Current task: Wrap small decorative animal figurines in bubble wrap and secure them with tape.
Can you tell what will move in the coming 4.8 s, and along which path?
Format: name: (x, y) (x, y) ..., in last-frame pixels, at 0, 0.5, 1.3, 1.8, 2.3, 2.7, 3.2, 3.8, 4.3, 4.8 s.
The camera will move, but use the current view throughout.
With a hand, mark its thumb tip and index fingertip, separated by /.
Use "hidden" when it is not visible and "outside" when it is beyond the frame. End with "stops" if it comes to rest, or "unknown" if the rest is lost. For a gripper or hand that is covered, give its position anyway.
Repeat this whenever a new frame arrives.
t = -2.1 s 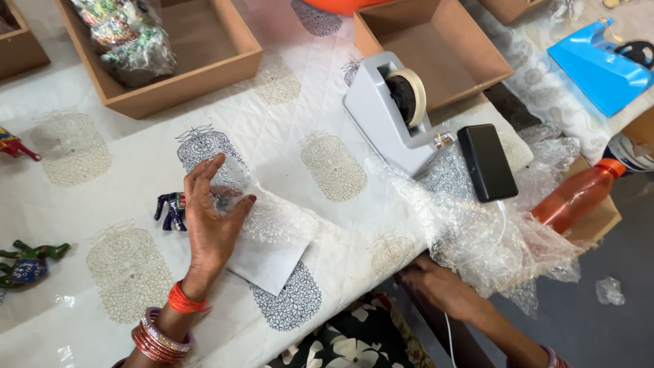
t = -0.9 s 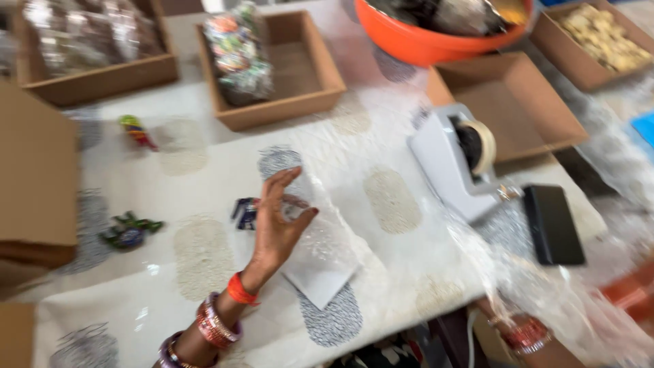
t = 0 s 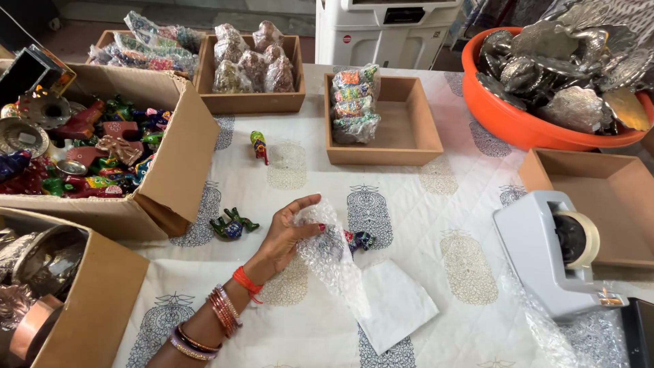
dark blue painted animal figurine: (357, 241) (357, 241) (357, 241) (351, 264) (352, 237) (359, 250) (359, 245) stops
small bubble wrap sheet: (333, 256) (334, 262) (340, 286) (351, 296) (334, 266) (332, 287) (356, 264) (361, 262) (357, 260) (357, 257)
folded white cloth: (394, 305) (394, 305) (443, 265) (459, 259) stops
left hand: (322, 230)/(319, 199) (327, 248)/(324, 205) (333, 267)/(339, 219) (335, 266)/(336, 218) (318, 244)/(307, 195) (337, 241)/(341, 207) (367, 233)/(370, 192) (362, 240)/(373, 194) (345, 220)/(358, 190) (343, 219)/(350, 191)
right hand: (494, 278)/(487, 244) outside/(501, 352) (439, 253)/(439, 239) (361, 274)/(357, 248) (370, 239)/(366, 223) (372, 250)/(363, 235) (383, 253)/(371, 228) (380, 242)/(370, 234) (385, 235)/(375, 233) (384, 233)/(370, 227)

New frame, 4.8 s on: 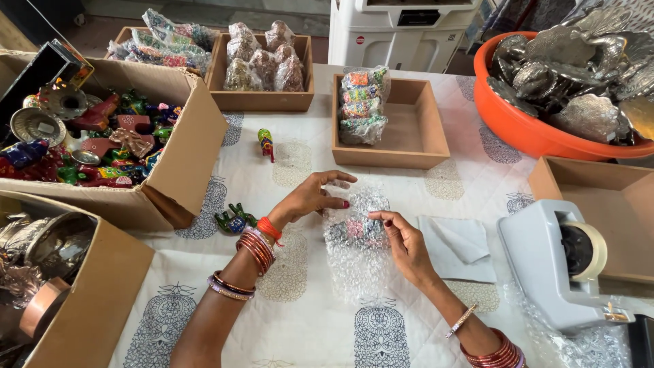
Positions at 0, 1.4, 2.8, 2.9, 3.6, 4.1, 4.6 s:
small bubble wrap sheet: (359, 245) (367, 255) (371, 250) (371, 248) (366, 227) (364, 225) (369, 231)
left hand: (346, 207)/(354, 181) (367, 249)/(377, 205) (364, 248)/(370, 214) (364, 243)/(369, 214) (352, 208)/(359, 198) (349, 205)/(360, 195) (355, 215)/(362, 196)
right hand: (386, 223)/(372, 216) (378, 257)/(388, 219) (380, 241)/(380, 208) (382, 236)/(381, 210) (399, 214)/(387, 197) (390, 228)/(382, 223) (383, 236)/(379, 222)

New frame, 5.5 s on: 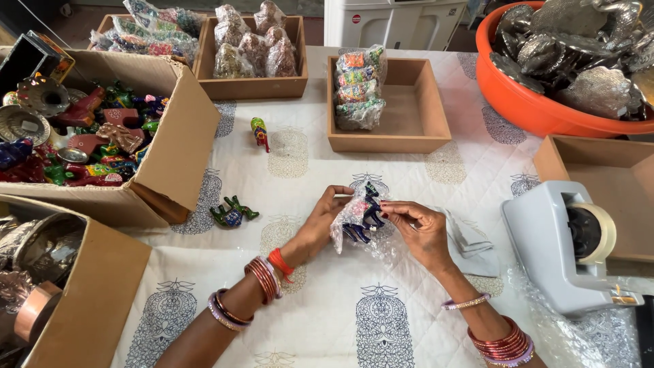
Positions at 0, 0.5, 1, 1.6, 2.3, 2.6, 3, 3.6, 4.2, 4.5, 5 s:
dark blue painted animal figurine: (361, 215) (364, 212) (359, 219) (350, 211) (357, 232) (358, 234) (362, 228) (355, 236) (354, 239) (352, 217) (348, 209)
small bubble wrap sheet: (366, 225) (373, 224) (375, 237) (365, 226) (368, 253) (370, 252) (372, 255) (361, 248) (371, 251) (365, 234) (363, 225)
left hand: (345, 207)/(352, 193) (357, 206)/(361, 188) (363, 213)/(351, 195) (356, 205)/(353, 189) (369, 247)/(366, 218) (368, 247)/(367, 218) (370, 243)/(365, 216) (355, 222)/(361, 224) (355, 248)/(362, 221) (355, 235)/(358, 204) (354, 226)/(352, 201)
right hand: (388, 216)/(384, 207) (391, 216)/(388, 205) (379, 225)/(380, 221) (383, 216)/(388, 189) (381, 226)/(372, 211) (383, 223)/(376, 216) (389, 217)/(383, 212) (385, 215)/(374, 214) (384, 215)/(377, 211) (382, 215)/(384, 198) (378, 220)/(378, 215)

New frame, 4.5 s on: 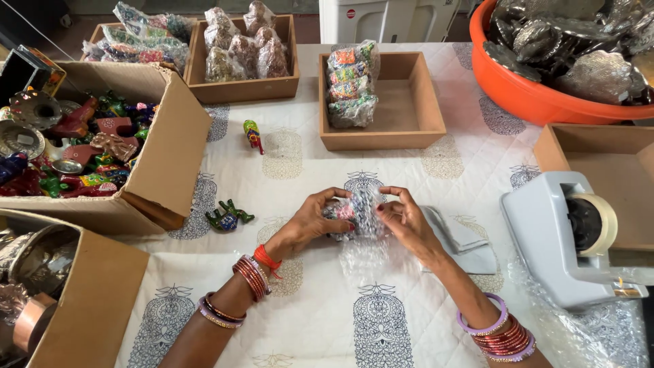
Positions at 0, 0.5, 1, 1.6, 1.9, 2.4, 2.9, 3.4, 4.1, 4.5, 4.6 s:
small bubble wrap sheet: (363, 230) (360, 221) (363, 219) (371, 227) (371, 227) (371, 227) (371, 226) (370, 224) (357, 204) (367, 225) (367, 222)
left hand: (352, 232)/(355, 200) (351, 223)/(349, 198) (353, 221)/(352, 198) (359, 228)/(360, 203) (360, 228)/(360, 203) (362, 228)/(362, 205) (362, 227)/(362, 204) (365, 228)/(363, 205) (362, 223)/(359, 202) (359, 219)/(360, 202) (359, 217)/(358, 197)
right hand: (379, 210)/(381, 193) (375, 215)/(376, 211) (372, 219)/(381, 195) (375, 219)/(387, 193) (376, 218)/(388, 193) (378, 216)/(389, 194) (378, 216)/(387, 196) (379, 216)/(384, 201) (355, 237)/(367, 200) (397, 218)/(376, 189) (399, 220)/(379, 190)

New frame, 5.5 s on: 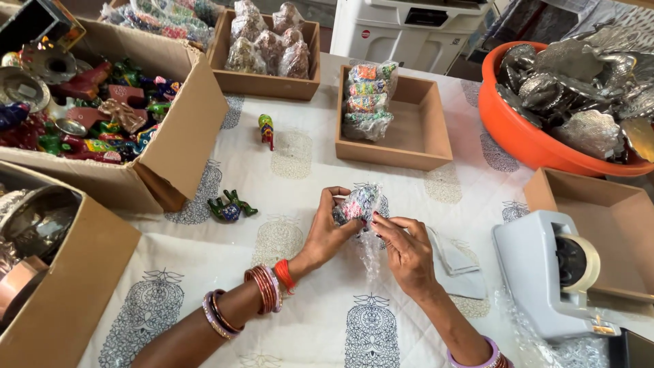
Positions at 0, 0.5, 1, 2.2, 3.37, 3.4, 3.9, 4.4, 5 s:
dark blue painted animal figurine: (354, 209) (353, 208) (338, 201) (355, 229) (349, 218) (347, 216) (357, 210) (370, 216) (383, 259)
small bubble wrap sheet: (364, 220) (359, 204) (342, 197) (369, 216) (363, 208) (361, 207) (367, 211) (383, 224) (395, 279)
left hand: (360, 222)/(346, 192) (358, 220)/(357, 198) (349, 204)/(345, 195) (352, 207)/(369, 219) (344, 204)/(344, 207) (342, 203)/(340, 206) (358, 208)/(348, 199) (372, 225)/(361, 202) (389, 262)/(378, 240)
right hand: (379, 234)/(373, 222) (375, 237)/(370, 220) (361, 251)/(341, 232) (356, 255)/(349, 254) (353, 257)/(358, 255) (352, 257)/(359, 257) (392, 235)/(391, 237) (579, 212)/(573, 194) (614, 293)/(602, 286)

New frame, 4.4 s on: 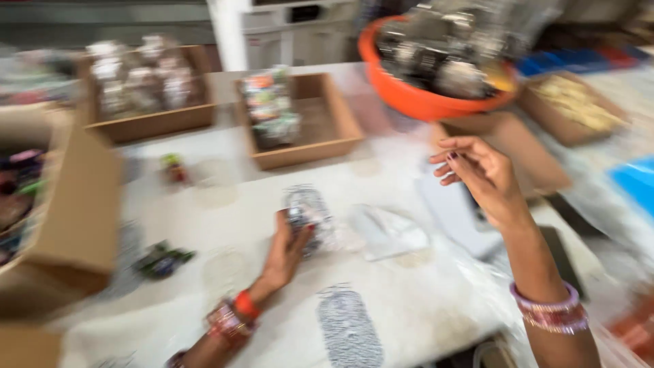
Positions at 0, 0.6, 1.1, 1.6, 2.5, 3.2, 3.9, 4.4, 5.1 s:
dark blue painted animal figurine: (302, 222) (328, 256) (406, 233) (401, 246) (398, 243) (394, 235) (395, 238) stops
small bubble wrap sheet: (317, 224) (346, 270) (425, 246) (414, 263) (409, 260) (400, 257) stops
strip of clear tape: hidden hidden (496, 218) (512, 215) (503, 236) (474, 243) (438, 251) (414, 231) (411, 230)
left hand: (306, 229)/(291, 211) (333, 257)/(320, 240) (411, 232)/(403, 215) (405, 249)/(402, 236) (405, 254)/(398, 236) (403, 249)/(400, 235) (404, 251)/(401, 236) stops
right hand: (458, 158)/(450, 145) (512, 212)/(504, 209) (516, 229)/(503, 225) (529, 224)/(523, 223) (519, 250)/(509, 250) (513, 255)/(502, 256) (453, 272)/(441, 268) (430, 254)/(420, 254) (420, 254)/(412, 248)

